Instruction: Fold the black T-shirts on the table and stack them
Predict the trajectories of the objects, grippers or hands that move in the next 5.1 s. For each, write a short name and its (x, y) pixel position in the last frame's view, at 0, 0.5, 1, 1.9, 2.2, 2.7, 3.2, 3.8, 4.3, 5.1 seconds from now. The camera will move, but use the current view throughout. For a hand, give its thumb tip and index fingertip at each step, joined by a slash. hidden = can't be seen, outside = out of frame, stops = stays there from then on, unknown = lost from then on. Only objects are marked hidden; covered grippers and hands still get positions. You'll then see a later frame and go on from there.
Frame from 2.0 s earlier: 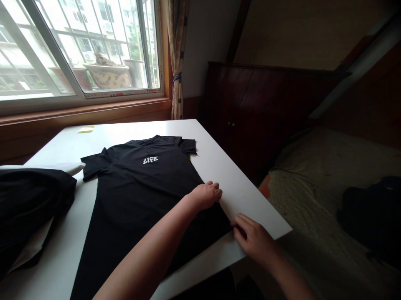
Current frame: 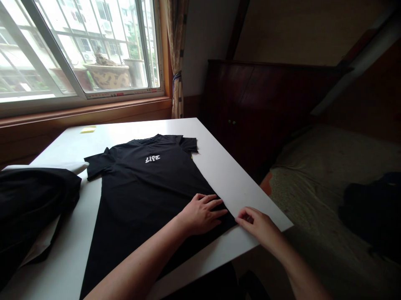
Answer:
left hand: (222, 223)/(228, 212) (226, 222)/(231, 211) (227, 220)/(232, 210) (212, 201)/(216, 189) (209, 194)/(212, 185) (215, 197)/(217, 186) (215, 197)/(217, 186) (217, 212)/(226, 207) (222, 214)/(230, 207) (222, 218)/(230, 209)
right hand: (238, 218)/(239, 222) (239, 222)/(237, 223) (239, 222)/(235, 221) (238, 220)/(237, 225) (239, 221)/(238, 227) (234, 208)/(233, 213) (233, 211)/(232, 216) (234, 210)/(235, 215) (238, 213)/(238, 217) (239, 220)/(238, 223)

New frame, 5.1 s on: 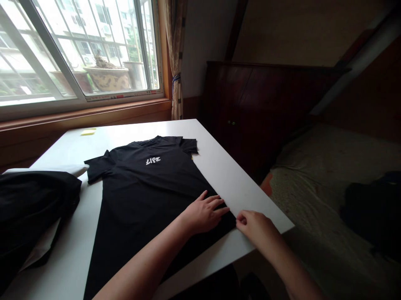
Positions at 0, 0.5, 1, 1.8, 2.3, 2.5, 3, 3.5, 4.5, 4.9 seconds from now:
black T-shirt with white LIFE print: (150, 193) (150, 192) (153, 195) (155, 195) (152, 198) (146, 202) (147, 202) stops
left hand: (222, 220)/(231, 210) (231, 227)/(237, 215) (246, 253)/(243, 223) (99, 262)/(100, 239) unknown
right hand: (240, 221)/(239, 225) (238, 224)/(241, 227) (225, 185)/(222, 184) (218, 190)/(212, 191) (216, 201)/(211, 202) (212, 209)/(208, 211) (196, 167)/(196, 169) (192, 167)/(193, 167) stops

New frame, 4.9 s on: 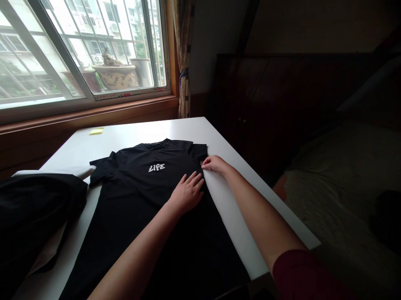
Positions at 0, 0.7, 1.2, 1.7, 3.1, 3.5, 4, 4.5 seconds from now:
black T-shirt with white LIFE print: (154, 204) (155, 201) (156, 201) (158, 202) (162, 203) (161, 204) (162, 206) (164, 207)
left hand: (204, 193)/(206, 181) (210, 190)/(211, 179) (212, 193)/(213, 179) (222, 209)/(217, 188) (113, 212)/(115, 195) (110, 215)/(111, 199) (112, 217)/(112, 200) (115, 227)/(112, 208)
right hand: (203, 168)/(203, 167) (204, 159)/(204, 158) (212, 159)/(206, 157) (203, 165)/(202, 161) (200, 168)/(195, 163) (196, 177)/(200, 166) (196, 178)/(201, 167) (199, 180)/(202, 168)

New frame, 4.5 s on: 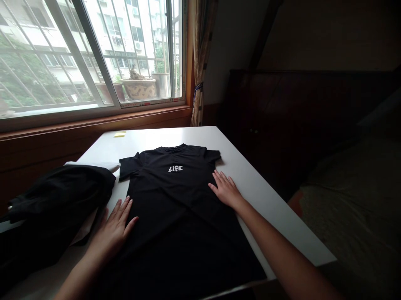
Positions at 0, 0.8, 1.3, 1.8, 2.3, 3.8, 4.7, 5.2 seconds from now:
black T-shirt with white LIFE print: (177, 205) (179, 205) (177, 205) (176, 207) (175, 209) (176, 225) (176, 219) (176, 217)
left hand: (134, 218)/(131, 201) (159, 187)/(157, 176) (141, 188)/(136, 179) (137, 196)/(132, 186) (137, 213)/(140, 197) (127, 253)/(135, 233) (158, 182)/(156, 172) (175, 182)/(178, 174)
right hand: (210, 184)/(213, 173) (178, 180)/(183, 169) (196, 176)/(200, 167) (197, 180)/(200, 171) (208, 196)/(206, 185) (229, 202)/(222, 197) (219, 164)/(225, 159) (221, 156)/(221, 149)

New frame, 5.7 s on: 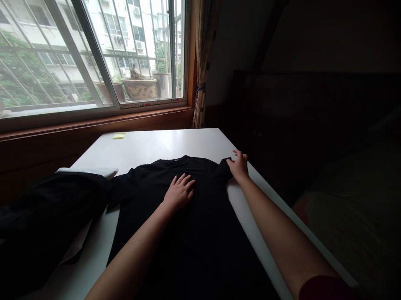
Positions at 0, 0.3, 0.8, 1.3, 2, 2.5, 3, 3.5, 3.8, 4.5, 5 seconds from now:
black T-shirt with white LIFE print: (178, 229) (178, 229) (177, 230) (177, 230) (176, 229) (174, 227) (173, 224) (173, 224) (172, 223) stops
right hand: (228, 160)/(232, 152) (224, 166)/(228, 159) (220, 162)/(217, 150) (220, 177)/(213, 171) (225, 187)/(220, 186) (226, 191)/(216, 187) (226, 193)/(216, 188) (226, 194)/(216, 189) (224, 196)/(215, 190) stops

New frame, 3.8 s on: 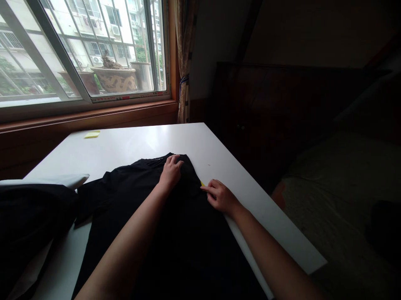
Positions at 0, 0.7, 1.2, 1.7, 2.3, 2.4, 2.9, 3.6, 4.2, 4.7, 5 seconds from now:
black T-shirt with white LIFE print: (155, 228) (155, 225) (155, 226) (156, 232) (161, 239) (161, 241) (164, 242) (166, 242) (178, 241) (178, 239) (176, 236)
left hand: (178, 169)/(186, 164) (193, 168)/(192, 159) (196, 173)/(196, 161) (188, 177)/(188, 166) (152, 217)/(156, 198) (141, 228)/(147, 208) (134, 237)/(141, 216) (150, 240)/(154, 217) (107, 197)/(108, 188) (100, 192)/(90, 180) (96, 193)/(89, 182)
right hand: (209, 194)/(199, 189) (208, 195)/(199, 188) (208, 195)/(198, 189) (212, 197)/(200, 192) (210, 197)/(200, 193) (208, 194)/(200, 191) (170, 183)/(173, 174) (186, 184)/(186, 176) (197, 185)/(196, 177) (194, 186)/(192, 177) (157, 183)/(155, 174)

